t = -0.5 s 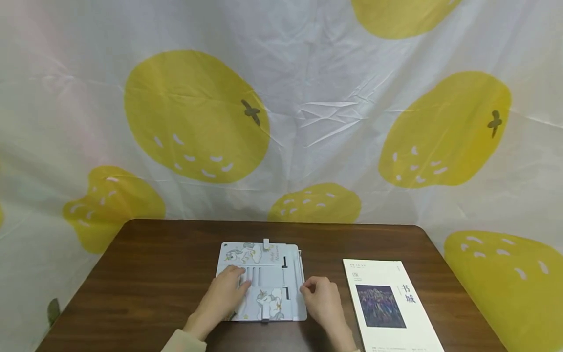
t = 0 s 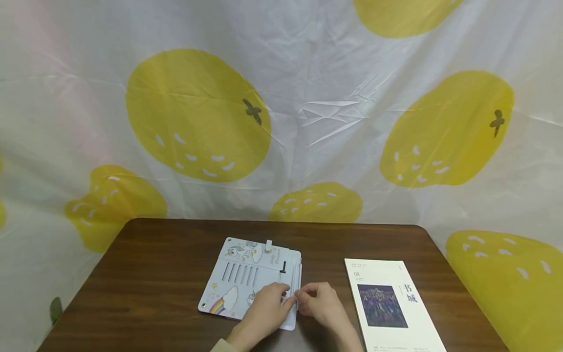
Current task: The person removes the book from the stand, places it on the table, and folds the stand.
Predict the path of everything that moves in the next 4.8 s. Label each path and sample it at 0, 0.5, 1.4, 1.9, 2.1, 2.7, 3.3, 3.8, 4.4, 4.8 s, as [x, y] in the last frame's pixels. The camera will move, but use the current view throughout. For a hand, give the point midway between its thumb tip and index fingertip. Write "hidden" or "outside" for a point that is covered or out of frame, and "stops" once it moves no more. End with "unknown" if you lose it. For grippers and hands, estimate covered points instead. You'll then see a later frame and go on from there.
light blue unicorn book stand: [253, 280] [253, 279] [259, 270] [265, 269] [268, 269] stops
left hand: [295, 288] [299, 296] [278, 301] [264, 300] [262, 299] [258, 298] [256, 298] [256, 293] stops
right hand: [299, 288] [300, 256] [305, 276] [302, 289] [299, 294] [298, 299] [301, 298] [301, 293] stops

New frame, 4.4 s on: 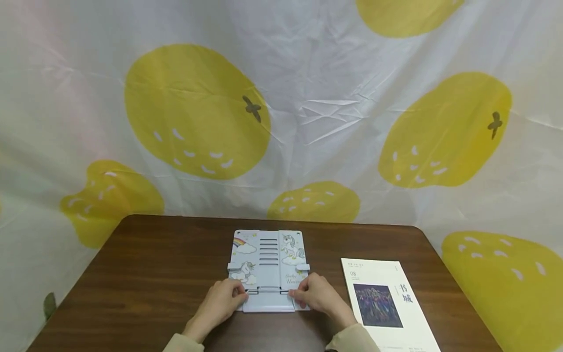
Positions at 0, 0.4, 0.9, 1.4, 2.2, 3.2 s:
left hand: [252, 291] [252, 290] [248, 286] [237, 276] [237, 281] [236, 268]
right hand: [297, 291] [297, 291] [304, 280] [311, 267] [306, 270] [306, 273]

